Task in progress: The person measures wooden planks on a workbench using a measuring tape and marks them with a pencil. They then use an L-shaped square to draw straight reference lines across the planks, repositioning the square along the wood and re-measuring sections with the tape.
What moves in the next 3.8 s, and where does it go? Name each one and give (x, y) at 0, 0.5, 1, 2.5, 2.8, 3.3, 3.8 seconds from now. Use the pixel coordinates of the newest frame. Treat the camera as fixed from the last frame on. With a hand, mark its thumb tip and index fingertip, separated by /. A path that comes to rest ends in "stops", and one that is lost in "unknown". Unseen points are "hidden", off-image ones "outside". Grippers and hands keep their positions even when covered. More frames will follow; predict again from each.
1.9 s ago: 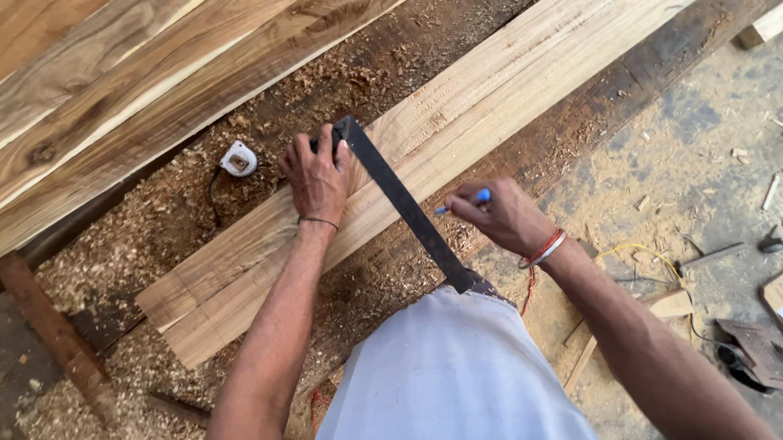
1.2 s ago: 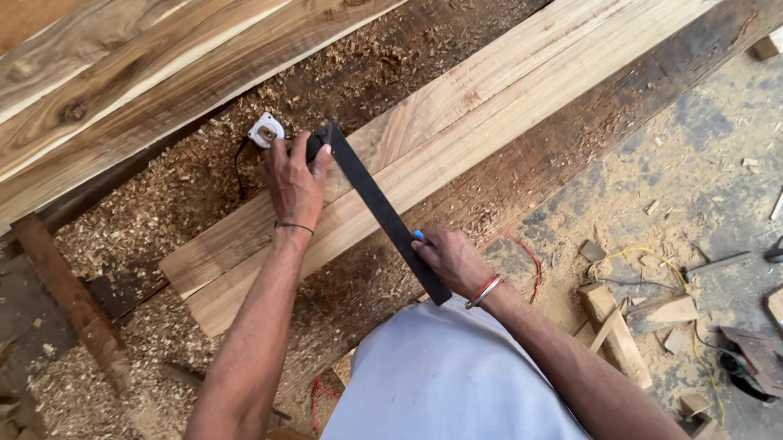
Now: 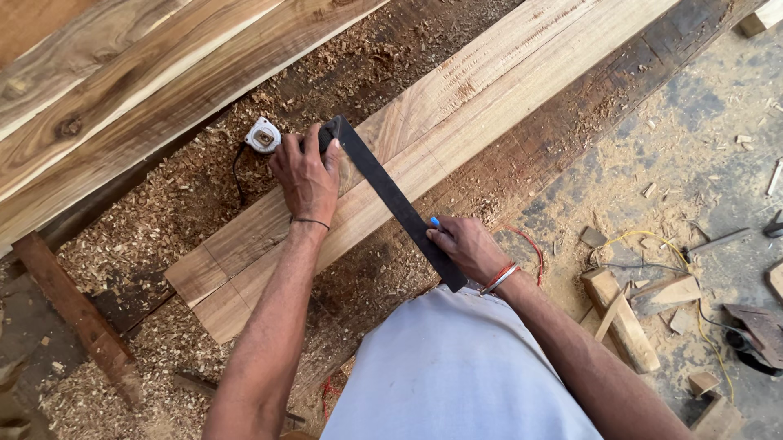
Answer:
black L-shaped try square: (389, 196) (390, 194) (387, 197) (406, 197) (405, 196) (400, 199) (396, 197)
blue pen: (437, 224) (436, 224) (431, 225) (392, 135) (410, 136) (417, 170) (450, 194)
right hand: (430, 232)/(443, 238) (429, 232)/(442, 238) (427, 234)/(438, 238) (379, 137)/(374, 130) (396, 141)/(393, 139) (401, 172)/(398, 166) (432, 195)/(428, 188)

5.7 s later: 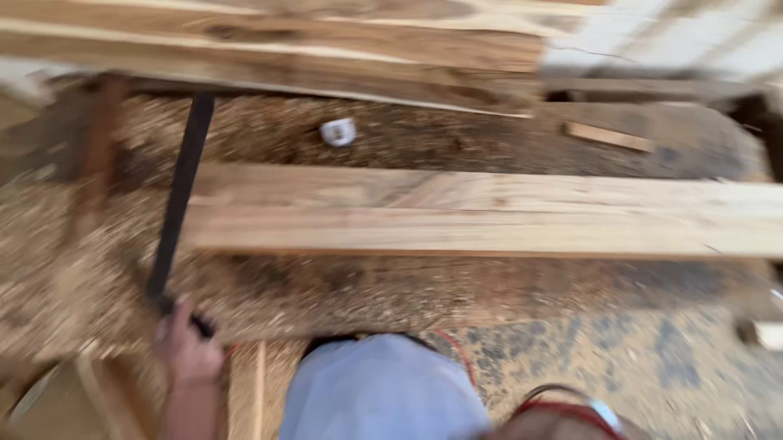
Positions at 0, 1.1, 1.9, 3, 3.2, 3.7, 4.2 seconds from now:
black L-shaped try square: (177, 208) (107, 135) stops
white tape measure: (339, 132) (346, 136) (338, 117) (207, 197) (211, 196) (216, 193) (238, 196)
blue pen: hidden (481, 352) (473, 263) (430, 170) (428, 170) (433, 172) (446, 174)
left hand: (185, 291)/(178, 298) (351, 149)/(359, 124) (347, 131)/(350, 103) (226, 203)/(230, 197) (227, 202)/(229, 199) (233, 199)/(233, 193) (254, 196)/(247, 191)
right hand: outside (468, 328)/(452, 314) (426, 224)/(415, 224) (418, 183)/(420, 189) (417, 184)/(417, 188) (420, 185)/(421, 186) (434, 184)/(434, 186)

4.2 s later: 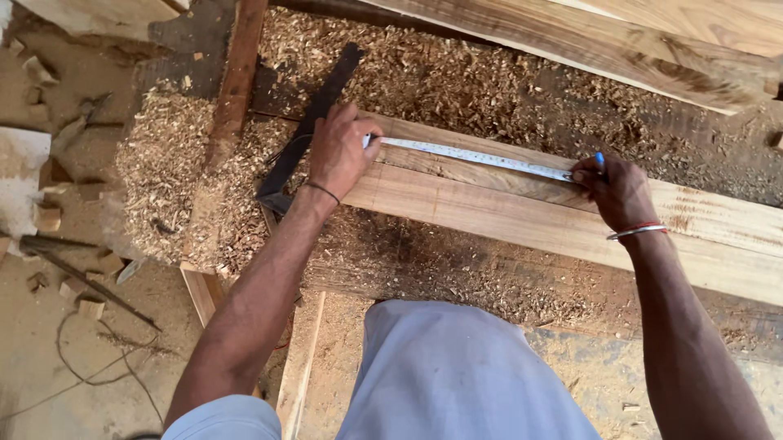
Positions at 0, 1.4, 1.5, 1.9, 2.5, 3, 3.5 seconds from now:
white tape measure: (366, 142) (361, 149) (356, 147) (350, 158) (434, 226) (531, 234) (544, 233)
blue pen: (599, 163) (593, 169) (584, 167) (586, 202) (777, 271) outside outside
left hand: (379, 143)/(374, 136) (374, 158)/(374, 144) (368, 151)/(365, 143) (357, 161)/(355, 153) (400, 217)/(395, 207) (456, 214)/(446, 205) (471, 212)/(461, 204)
right hand: (580, 171)/(577, 172) (608, 144)/(575, 155) (587, 144)/(571, 151) (584, 208)/(577, 202) (782, 287)/(767, 272) outside outside

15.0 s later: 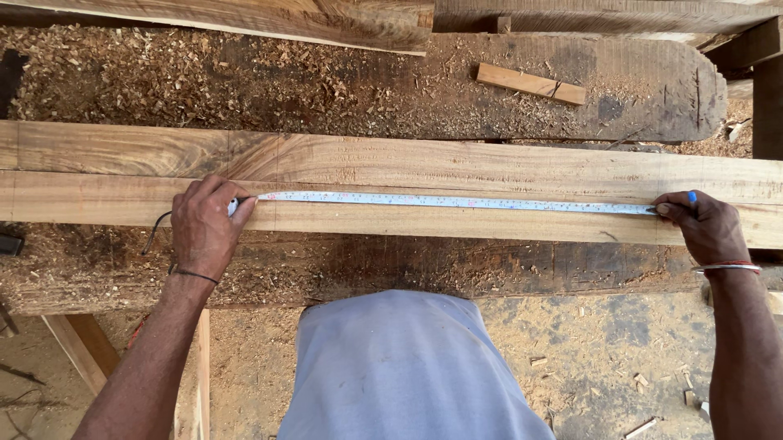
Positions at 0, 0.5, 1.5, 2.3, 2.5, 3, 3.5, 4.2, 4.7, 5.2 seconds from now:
white tape measure: (232, 207) (233, 207) (233, 206) (231, 207) (232, 207) (225, 207) (228, 206) (232, 206) (243, 205) (277, 225)
left hand: (255, 205)/(243, 202) (256, 205)/(244, 202) (256, 205)/(242, 202) (255, 206)/(242, 203) (255, 206)/(242, 201) (245, 208)/(231, 205) (252, 208)/(239, 203) (254, 205)/(241, 202) (259, 203)/(253, 189) (277, 225)/(269, 224)
right hand: (662, 207)/(661, 206) (662, 208)/(661, 206) (662, 208)/(661, 206) (661, 208)/(660, 206) (661, 208)/(660, 205) (655, 208)/(654, 206) (657, 208)/(654, 205) (658, 206)/(658, 203) (652, 205)/(651, 205) (644, 194)/(644, 196)

